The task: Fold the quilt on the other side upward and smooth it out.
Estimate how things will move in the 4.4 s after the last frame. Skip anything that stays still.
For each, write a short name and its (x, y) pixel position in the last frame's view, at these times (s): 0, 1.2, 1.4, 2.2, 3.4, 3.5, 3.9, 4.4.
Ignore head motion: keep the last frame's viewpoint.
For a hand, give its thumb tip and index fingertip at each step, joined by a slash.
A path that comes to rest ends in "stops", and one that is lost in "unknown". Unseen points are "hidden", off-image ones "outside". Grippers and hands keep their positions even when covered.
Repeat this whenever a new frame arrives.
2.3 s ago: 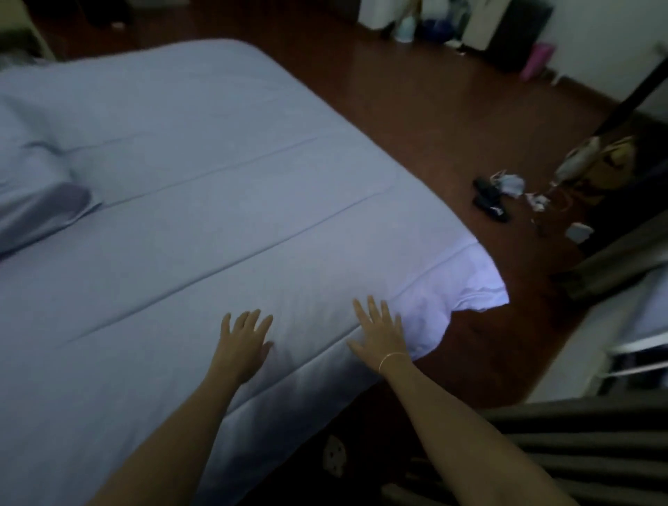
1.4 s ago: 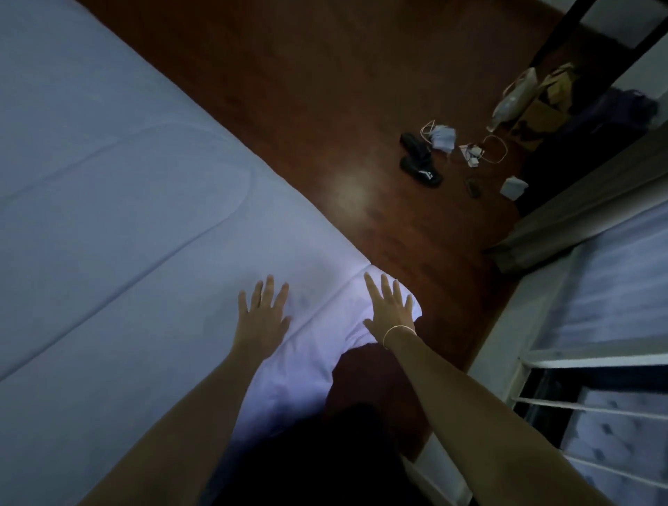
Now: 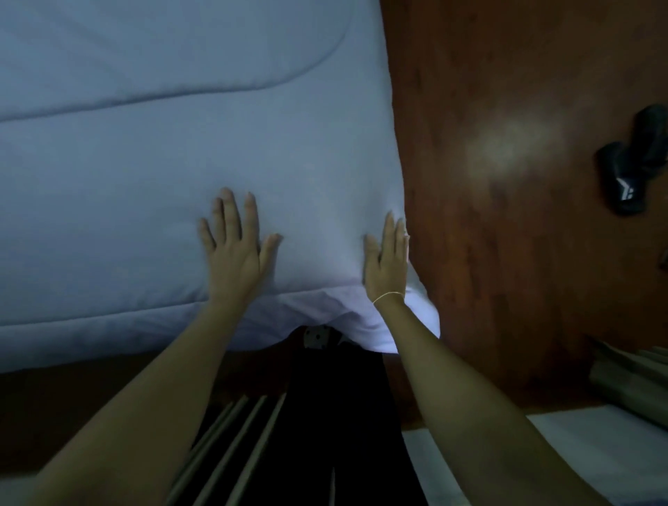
lavender quilt: (198, 167) (81, 44) (81, 44) (81, 44) (81, 44) (81, 44) (81, 44) outside
left hand: (275, 235)/(246, 201) (366, 150)/(298, 97) (456, 131)/(403, 76) outside outside outside outside outside
right hand: (371, 233)/(394, 216) (532, 115)/(558, 22) (655, 64)/outside outside outside outside outside outside

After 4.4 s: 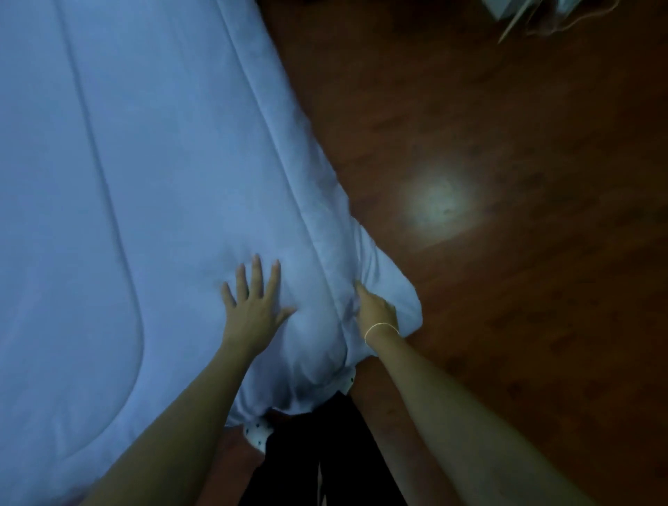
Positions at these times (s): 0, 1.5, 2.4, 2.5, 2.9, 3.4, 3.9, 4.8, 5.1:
lavender quilt: (157, 209) (184, 313) (25, 198) stops
left hand: (296, 308)/(273, 269) (277, 383)/(267, 353) (231, 389)/(211, 349) (219, 363)/(193, 325) (312, 219)/(275, 189) (322, 89)/(289, 67) outside outside outside
right hand: (360, 300)/(356, 279) (352, 302)/(377, 279) (324, 352)/(343, 297) (335, 321)/(356, 265) (419, 180)/(424, 114) (429, 33)/outside outside outside outside

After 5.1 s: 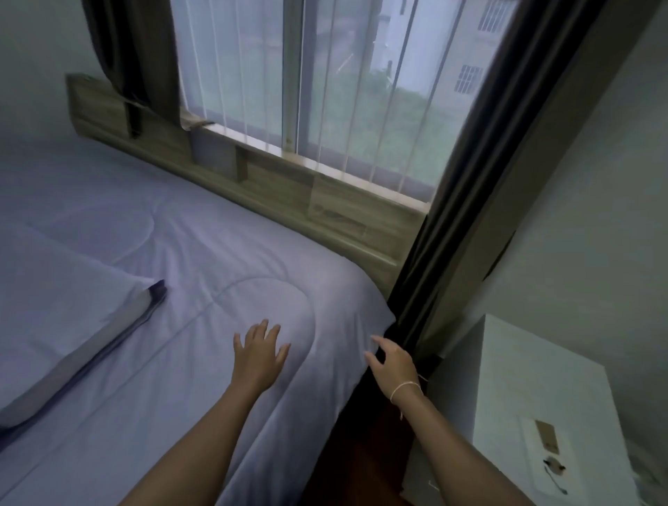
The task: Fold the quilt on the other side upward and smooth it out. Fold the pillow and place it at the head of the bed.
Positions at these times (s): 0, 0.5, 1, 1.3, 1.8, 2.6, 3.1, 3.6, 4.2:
lavender quilt: (177, 344) (177, 344) (280, 263) (297, 263) (294, 269) (299, 276) (296, 285) (281, 296) (154, 377)
left hand: (288, 343)/(277, 324) (330, 284)/(308, 279) (327, 285)/(319, 283) (346, 288)/(341, 281) (337, 280)/(328, 266) (348, 303)/(346, 287) (338, 305)/(334, 290) (327, 325)/(317, 308) (236, 353)/(213, 348)
right hand: (363, 354)/(370, 340) (361, 288)/(366, 286) (365, 289)/(361, 287) (375, 294)/(375, 293) (375, 323)/(374, 328) (366, 305)/(369, 302) (362, 302)/(368, 297) (358, 318)/(365, 309) (283, 343)/(286, 324)

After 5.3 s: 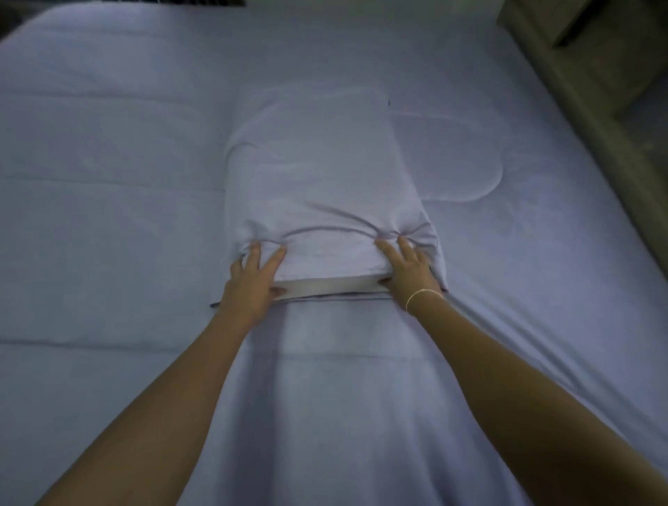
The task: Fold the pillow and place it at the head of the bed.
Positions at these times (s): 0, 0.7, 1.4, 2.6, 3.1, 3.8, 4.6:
lavender pillow: (324, 193) (311, 254) (306, 306) (304, 333) (317, 303) (328, 306) (302, 340)
left hand: (283, 288)/(279, 247) (200, 401)/(162, 363) outside/(116, 504) (265, 431)/(259, 388) (321, 297)/(321, 268) (290, 211)/(283, 188) outside/(230, 446)
right hand: (382, 281)/(380, 243) (426, 381)/(449, 338) outside (314, 417)/(331, 367) (336, 295)/(345, 259) (321, 202)/(333, 179) (377, 463)/(408, 406)

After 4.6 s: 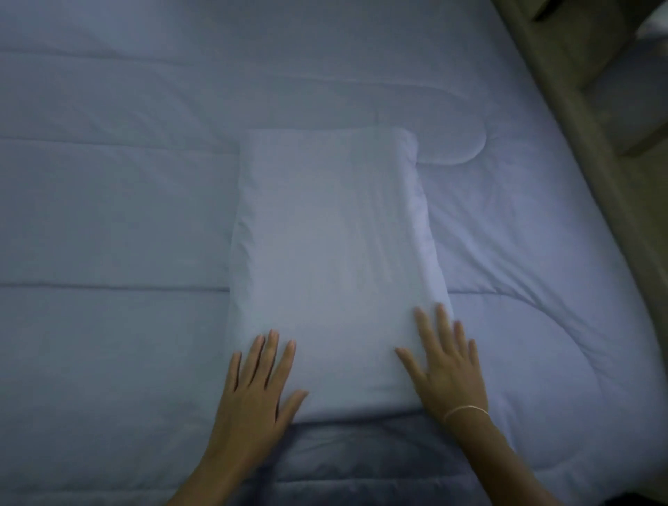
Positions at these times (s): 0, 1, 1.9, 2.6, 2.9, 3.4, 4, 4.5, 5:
lavender pillow: (334, 271) (335, 276) (386, 290) outside outside outside outside outside outside
left hand: (299, 388)/(287, 349) (262, 294)/(229, 273) (316, 259)/(308, 285) (651, 309)/(651, 321) (634, 303)/(617, 311) (609, 265)/(567, 262) (633, 367)/(612, 360) (639, 430)/(630, 418) (667, 429)/outside
right hand: (403, 349)/(422, 312) (405, 284)/(441, 271) (486, 252)/(485, 270) outside outside outside outside outside outside

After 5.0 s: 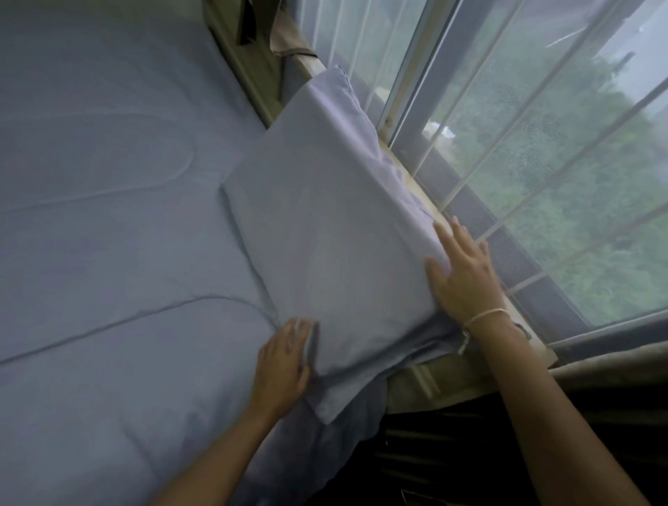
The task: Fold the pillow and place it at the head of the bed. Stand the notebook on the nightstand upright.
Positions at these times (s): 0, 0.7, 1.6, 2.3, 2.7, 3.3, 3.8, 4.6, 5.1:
lavender pillow: (339, 240) (346, 241) (333, 239) (319, 258) stops
left hand: (303, 370)/(306, 330) (330, 266)/(313, 243) (263, 309)/(248, 276) (231, 489)/(250, 439) outside outside outside outside outside
right hand: (428, 258)/(436, 224) (408, 223)/(418, 236) (342, 287)/(357, 248) outside outside outside outside outside outside

